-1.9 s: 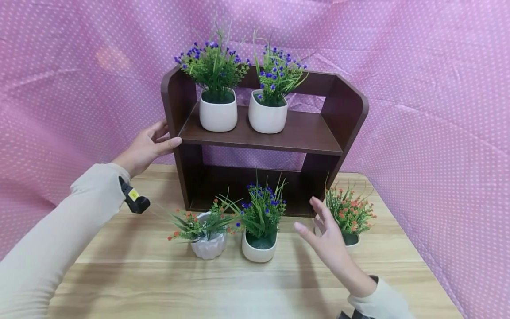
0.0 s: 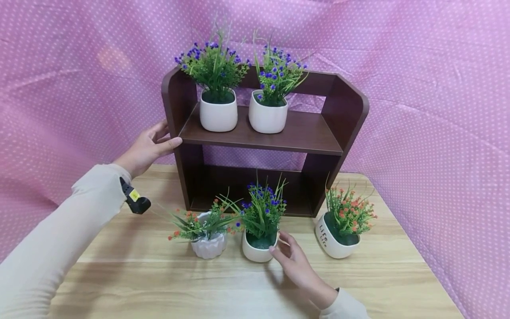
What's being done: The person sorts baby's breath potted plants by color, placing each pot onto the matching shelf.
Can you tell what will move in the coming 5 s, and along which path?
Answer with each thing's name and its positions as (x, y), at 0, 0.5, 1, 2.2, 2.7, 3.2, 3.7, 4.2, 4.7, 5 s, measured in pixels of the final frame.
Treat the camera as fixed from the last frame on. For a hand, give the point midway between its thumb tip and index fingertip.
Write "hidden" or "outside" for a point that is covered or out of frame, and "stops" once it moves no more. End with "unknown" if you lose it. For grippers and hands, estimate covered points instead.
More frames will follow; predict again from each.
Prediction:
purple flowers in white Life pot: (260, 234) (260, 234) (260, 234) (265, 235) (265, 234) (267, 232) (270, 231) (269, 232) (275, 232) (283, 227)
right hand: (271, 238) (269, 237) (272, 235) (269, 238) (266, 239) (269, 236) (274, 238) (273, 238) (279, 238) (285, 235)

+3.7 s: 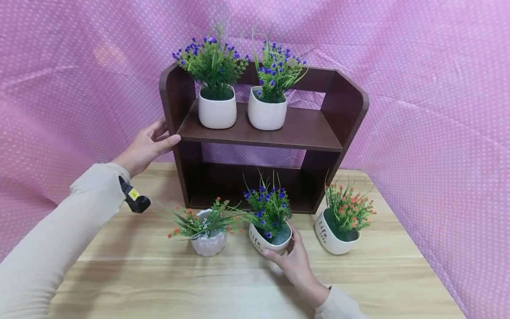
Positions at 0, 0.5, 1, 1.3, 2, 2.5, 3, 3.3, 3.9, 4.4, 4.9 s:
purple flowers in white Life pot: (269, 229) (269, 229) (275, 229) (283, 224) (304, 196) (327, 170) (337, 137) (337, 112) (328, 93) (322, 91) (315, 97)
right hand: (274, 236) (273, 235) (278, 235) (285, 232) (299, 212) (317, 187) (327, 153) (328, 129) (321, 104) (317, 101) (311, 105)

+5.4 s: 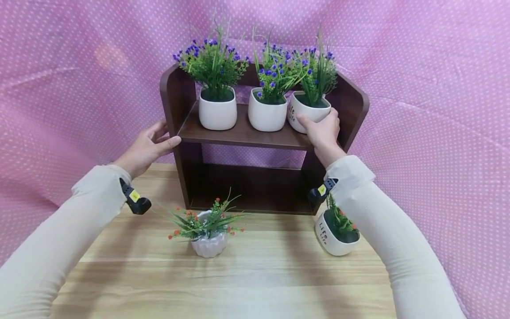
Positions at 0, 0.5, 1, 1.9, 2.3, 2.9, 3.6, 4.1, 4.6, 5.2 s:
right hand: (310, 111) (310, 113) (311, 113) (316, 124) (304, 155) (269, 208) (244, 229) (230, 233) (216, 235) (206, 237)

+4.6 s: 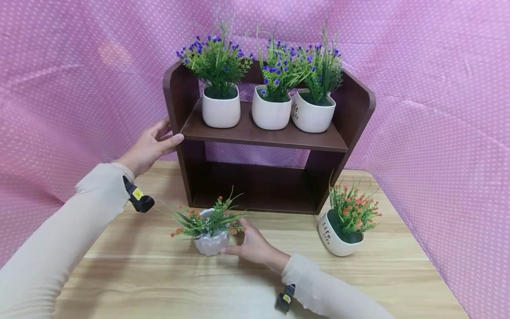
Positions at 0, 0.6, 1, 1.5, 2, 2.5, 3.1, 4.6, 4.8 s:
orange flowers in ribbed white pot: (211, 230) (211, 230) (211, 230) (212, 231) (218, 228) (229, 208) (226, 188) (226, 174) (226, 174)
right hand: (219, 233) (208, 235) (208, 232) (210, 233) (217, 229) (225, 210) (221, 193) (222, 178) (222, 178)

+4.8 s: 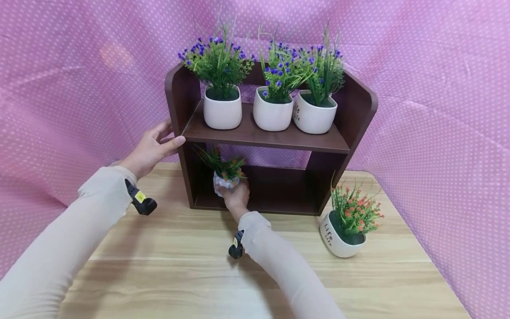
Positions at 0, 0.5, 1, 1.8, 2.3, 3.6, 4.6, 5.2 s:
right hand: (223, 179) (225, 182) (226, 184) (232, 185) (255, 178) (342, 165) (405, 198) (379, 231)

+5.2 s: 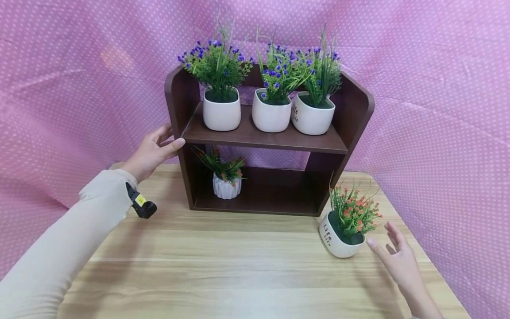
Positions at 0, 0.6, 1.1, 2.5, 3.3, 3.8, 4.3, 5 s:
orange flowers in white Life pot: (346, 229) (346, 229) (346, 230) (346, 229) (345, 231) (348, 233) (333, 233) (304, 220)
right hand: (377, 230) (357, 243) (350, 243) (344, 239) (344, 239) (347, 241) (334, 241) (307, 227)

